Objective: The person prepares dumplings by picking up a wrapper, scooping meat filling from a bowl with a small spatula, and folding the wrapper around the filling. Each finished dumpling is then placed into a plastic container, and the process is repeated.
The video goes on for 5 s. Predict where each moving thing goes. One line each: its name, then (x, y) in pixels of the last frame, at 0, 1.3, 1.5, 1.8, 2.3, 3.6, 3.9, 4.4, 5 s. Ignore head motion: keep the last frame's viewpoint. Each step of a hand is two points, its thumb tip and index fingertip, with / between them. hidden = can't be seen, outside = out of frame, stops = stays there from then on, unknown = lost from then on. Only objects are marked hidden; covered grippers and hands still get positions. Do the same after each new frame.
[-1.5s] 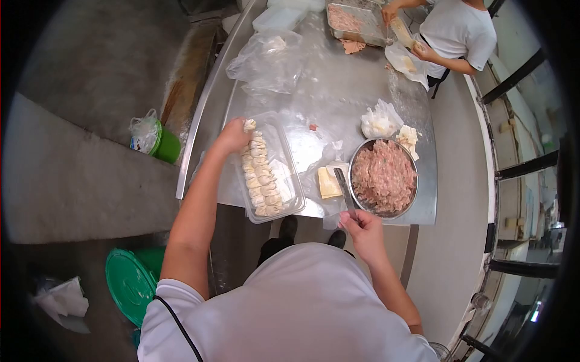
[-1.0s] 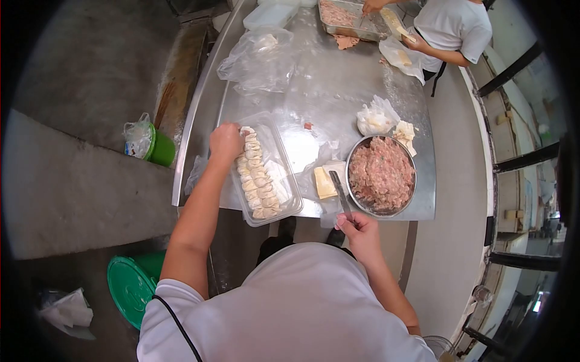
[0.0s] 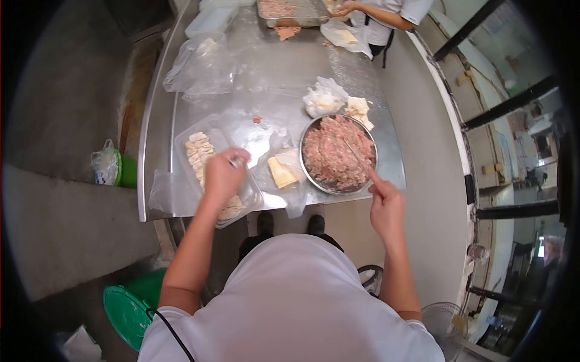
small metal spatula: (360, 161) (366, 163) (352, 183) (359, 184) (363, 177) (329, 149) (354, 186) (350, 192) (345, 194)
square dumpling wrapper: (286, 167) (286, 167) (288, 168) (284, 167) (274, 165) (230, 173) (282, 191) (282, 190) (275, 190)
left hand: (244, 159)/(245, 156) (292, 176)/(289, 172) (287, 170)/(283, 167) (282, 179)/(281, 177) (274, 164)/(275, 164) (220, 170)/(225, 163) (281, 186)/(283, 178) (275, 180)/(285, 173) (269, 176)/(283, 173)
right hand: (375, 190)/(368, 172) (386, 185)/(374, 172) (365, 191)/(358, 184) (376, 201)/(367, 191) (380, 198)/(375, 185) (333, 163)/(331, 162) (374, 198)/(368, 193) (368, 207)/(364, 201) (361, 198)/(356, 199)

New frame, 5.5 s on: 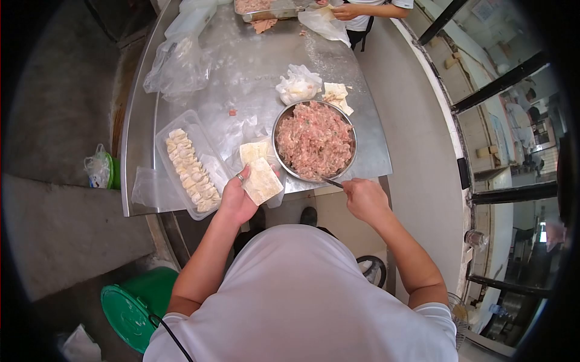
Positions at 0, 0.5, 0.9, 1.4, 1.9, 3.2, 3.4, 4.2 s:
small metal spatula: (332, 183) (327, 173) (312, 167) (310, 167) (311, 166) (358, 190) (337, 175) (301, 165)
square dumpling wrapper: (261, 183) (273, 186) (290, 157) (287, 152) (287, 146) (297, 157) (301, 161) (285, 148)
left hand: (247, 166)/(264, 162) (259, 172)/(275, 169) (270, 148)/(289, 142) (265, 141)/(285, 137) (265, 140)/(282, 133) (277, 140)/(295, 139) (283, 141)/(298, 140) (273, 157)/(280, 151)
right hand: (351, 192)/(348, 191) (336, 183)/(330, 180) (337, 189)/(326, 173) (338, 187)/(328, 170) (330, 188)/(323, 172) (369, 217)/(366, 199) (354, 203)/(350, 187) (317, 187)/(312, 174)

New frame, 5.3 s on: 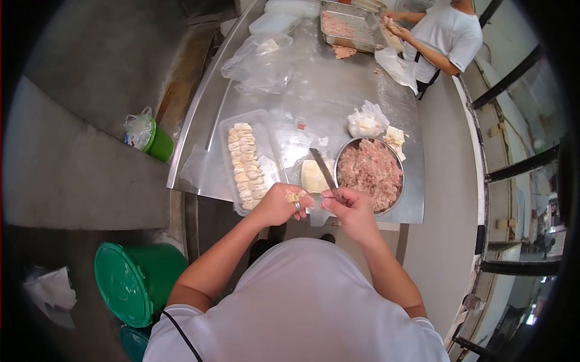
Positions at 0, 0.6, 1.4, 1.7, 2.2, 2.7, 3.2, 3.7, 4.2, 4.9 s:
small metal spatula: (325, 173) (332, 182) (344, 189) (355, 191) (383, 197) (380, 211) (373, 214) (361, 195) (353, 191) (377, 208)
square dumpling wrapper: (294, 196) (262, 177) (272, 198) (273, 199) (276, 200) stops
square dumpling wrapper: (316, 176) (316, 176) (316, 176) (316, 176) (323, 176) (313, 168) (313, 178) (345, 187) (336, 176) (310, 164)
left hand: (312, 203)/(308, 205) (270, 183)/(266, 180) (265, 202)/(266, 195) (288, 188)/(286, 178) (322, 190)/(323, 185) (304, 152)/(309, 154) (305, 166)/(313, 165) (333, 171)/(347, 170) (322, 163)/(338, 161) (297, 153)/(303, 148)
right hand: (325, 201)/(322, 196) (333, 210)/(331, 209) (347, 211)/(344, 216) (356, 215)/(353, 219) (382, 222)/(380, 218) (395, 233)/(393, 222) (388, 225)/(383, 220) (369, 219)/(367, 203) (370, 221)/(367, 201) (387, 232)/(381, 216)

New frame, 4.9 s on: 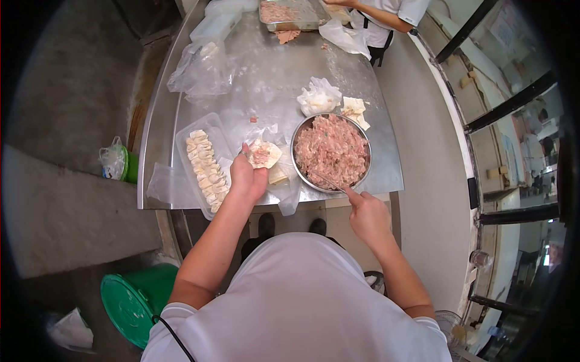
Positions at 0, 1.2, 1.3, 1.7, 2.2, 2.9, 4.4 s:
small metal spatula: (340, 184) (334, 192) (333, 191) (305, 179) (299, 177) (295, 185) (298, 174)
square dumpling wrapper: (263, 155) (277, 166) (278, 166) (284, 165) (281, 161) (267, 176) (232, 186)
left hand: (245, 147)/(253, 141) (259, 156)/(273, 153) (261, 157)/(271, 153) (268, 157)/(279, 151) (264, 151)/(276, 145) (279, 186)/(275, 176) (234, 191)/(230, 183)
right hand: (357, 207)/(346, 191) (355, 208)/(347, 198) (351, 205)/(344, 196) (328, 202)/(319, 184) (324, 199)/(310, 181) (329, 200)/(314, 188) (307, 200)/(305, 199)

